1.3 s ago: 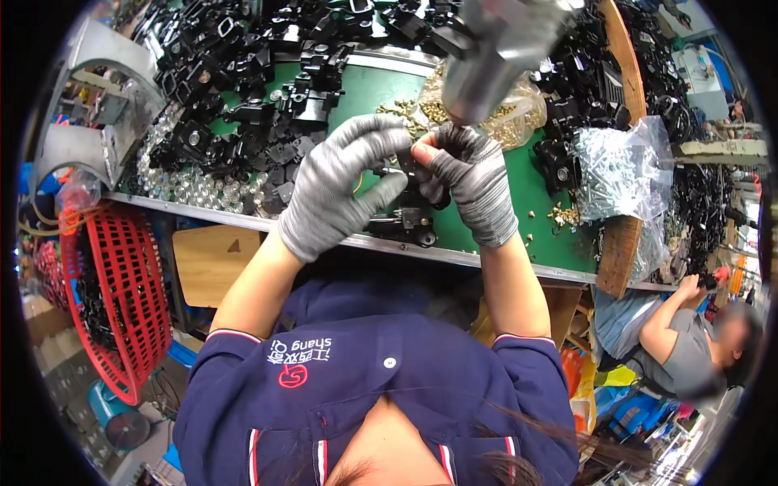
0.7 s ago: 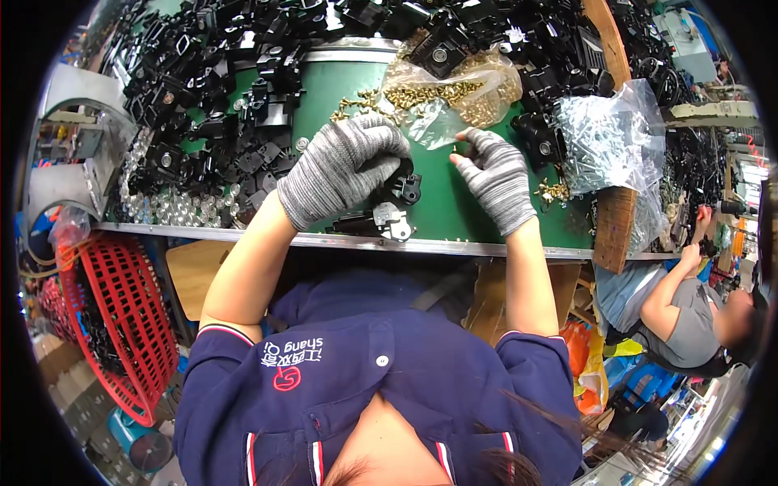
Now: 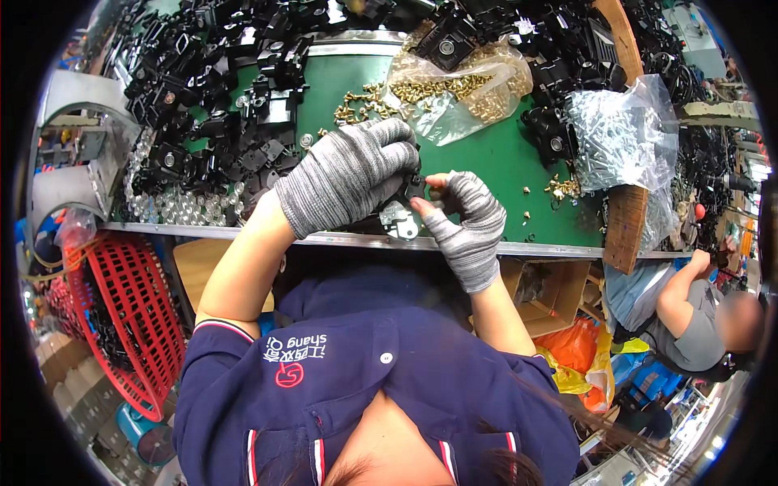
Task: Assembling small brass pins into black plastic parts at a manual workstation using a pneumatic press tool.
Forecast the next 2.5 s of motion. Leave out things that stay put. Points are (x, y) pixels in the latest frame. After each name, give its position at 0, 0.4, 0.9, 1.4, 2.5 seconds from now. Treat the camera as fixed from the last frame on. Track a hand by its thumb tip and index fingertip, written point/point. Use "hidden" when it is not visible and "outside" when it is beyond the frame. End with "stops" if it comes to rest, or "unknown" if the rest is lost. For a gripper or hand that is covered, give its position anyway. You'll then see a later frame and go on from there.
black plastic latch housing: (410, 182) (402, 168) (409, 166) stops
silver pneumatic tool: (460, 17) (460, 17) hidden hidden (512, 49)
left hand: (395, 179)/(408, 167) (388, 163)/(399, 146) (390, 168)/(401, 152) (400, 171)/(402, 159) (406, 168)/(398, 166)
right hand: (416, 200)/(426, 189) (423, 168)/(432, 156) (413, 181)/(423, 167) (417, 148)/(411, 147) (407, 87)/(432, 26)

